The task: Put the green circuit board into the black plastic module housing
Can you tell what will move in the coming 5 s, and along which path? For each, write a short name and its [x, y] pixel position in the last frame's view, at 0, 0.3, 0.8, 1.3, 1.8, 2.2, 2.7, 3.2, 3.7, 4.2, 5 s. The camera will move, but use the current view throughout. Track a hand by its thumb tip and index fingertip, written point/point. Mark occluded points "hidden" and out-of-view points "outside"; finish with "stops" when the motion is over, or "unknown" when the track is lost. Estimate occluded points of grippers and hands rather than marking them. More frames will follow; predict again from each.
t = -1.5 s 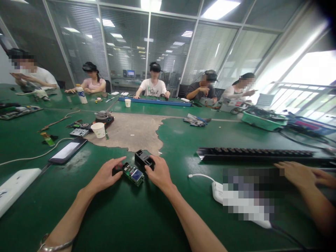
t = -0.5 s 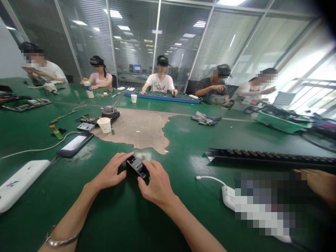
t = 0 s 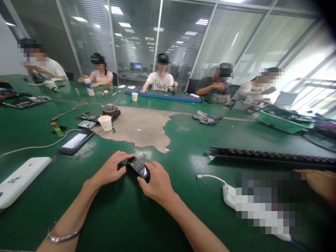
black plastic module housing: [139, 169] [141, 160] [151, 157] [152, 154] [139, 163] [138, 169] [140, 162] [150, 157] [150, 156] [139, 165] [139, 167]
left hand: [125, 167]/[136, 154] [122, 165]/[130, 148] [129, 165]/[133, 162] [129, 166]/[131, 165] [121, 164]/[131, 152] [122, 161]/[131, 155] [120, 161]/[129, 153] [128, 169]/[134, 158] [130, 168]/[131, 163] [124, 165]/[130, 153] [120, 165]/[129, 155]
right hand: [142, 178]/[144, 167] [145, 169]/[146, 158] [154, 162]/[157, 152] [156, 160]/[158, 151] [144, 171]/[146, 157] [140, 180]/[144, 161] [144, 171]/[146, 163] [154, 162]/[157, 153] [154, 162]/[156, 153] [144, 173]/[146, 157] [142, 175]/[144, 165]

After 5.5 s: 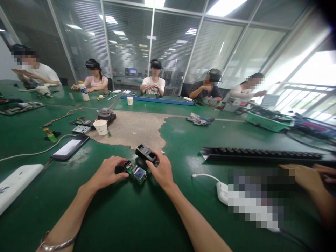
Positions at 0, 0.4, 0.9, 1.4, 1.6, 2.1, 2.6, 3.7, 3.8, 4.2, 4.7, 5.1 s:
black plastic module housing: [147, 155] [147, 157] [138, 159] [136, 169] [136, 170] [138, 167] [148, 155] [139, 161] [137, 164] [135, 169] [138, 164] [146, 156]
left hand: [128, 174]/[128, 163] [129, 173]/[126, 167] [127, 171]/[124, 166] [129, 174]/[130, 159] [129, 175]/[130, 160] [127, 167]/[128, 158] [128, 168]/[127, 166] [127, 169]/[128, 165] [127, 169]/[128, 160] [127, 171]/[130, 157] [127, 171]/[129, 162] [130, 171]/[129, 168]
right hand: [149, 161]/[153, 152] [150, 164]/[154, 152] [143, 168]/[146, 157] [139, 177]/[143, 164] [138, 180]/[142, 167] [141, 173]/[144, 168] [151, 162]/[153, 152] [144, 168]/[145, 157] [142, 171]/[143, 159] [139, 180]/[142, 165] [141, 172]/[143, 166] [150, 164]/[152, 153]

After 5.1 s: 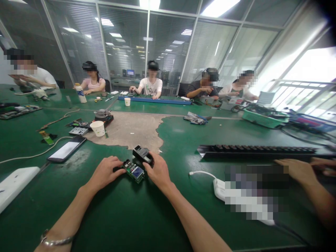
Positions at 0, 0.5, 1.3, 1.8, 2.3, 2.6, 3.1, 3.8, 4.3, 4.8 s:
black plastic module housing: [142, 155] [143, 157] [133, 166] [132, 169] [135, 160] [144, 153] [144, 157] [133, 164] [132, 169] [141, 153]
left hand: [126, 170]/[125, 167] [126, 169]/[124, 169] [123, 170]/[122, 170] [123, 172]/[125, 163] [124, 171]/[124, 160] [125, 169]/[124, 165] [125, 169]/[125, 165] [125, 171]/[122, 169] [126, 174]/[121, 170] [125, 171]/[123, 167]
right hand: [146, 163]/[148, 152] [147, 164]/[149, 154] [136, 175]/[139, 162] [135, 180]/[139, 168] [138, 167]/[140, 160] [148, 160]/[150, 150] [147, 163]/[150, 152] [138, 171]/[141, 164] [134, 180]/[140, 168] [144, 160]/[146, 151]

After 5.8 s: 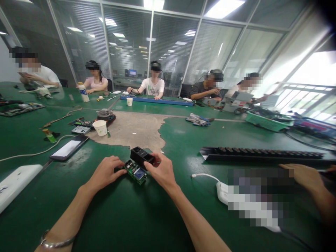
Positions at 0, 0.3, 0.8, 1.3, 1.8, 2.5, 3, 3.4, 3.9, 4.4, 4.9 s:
black plastic module housing: [142, 157] [138, 162] [135, 169] [135, 166] [145, 157] [140, 157] [136, 167] [135, 171] [144, 155] [145, 159] [138, 165]
right hand: [147, 163]/[149, 157] [144, 169]/[146, 163] [139, 180]/[143, 167] [139, 173]/[142, 166] [149, 162]/[151, 154] [145, 164]/[147, 158] [139, 176]/[143, 164] [136, 183]/[142, 169] [147, 163]/[149, 154] [148, 166]/[152, 154] [143, 170]/[144, 162]

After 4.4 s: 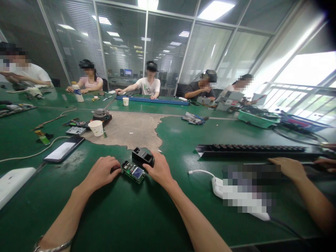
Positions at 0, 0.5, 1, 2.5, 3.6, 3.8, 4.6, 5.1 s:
black plastic module housing: [143, 157] [136, 164] [133, 167] [145, 157] [134, 167] [135, 169] [146, 152] [144, 157]
right hand: [146, 165]/[150, 153] [142, 168]/[143, 161] [139, 176]/[141, 165] [149, 164]/[152, 154] [140, 176]/[143, 166] [139, 179]/[143, 169] [149, 161]/[152, 151] [148, 165]/[152, 152]

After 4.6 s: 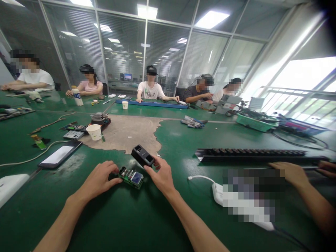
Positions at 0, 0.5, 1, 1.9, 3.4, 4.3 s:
black plastic module housing: [144, 157] [142, 162] [137, 163] [132, 177] [140, 164] [130, 173]
left hand: [122, 179]/[118, 175] [121, 179]/[116, 176] [121, 179]/[116, 176] [121, 184]/[111, 181] stops
right hand: [147, 167]/[150, 156] [146, 170]/[151, 157] [146, 169]/[148, 160] [135, 191]/[140, 174] [146, 169]/[148, 160] [139, 181]/[141, 171]

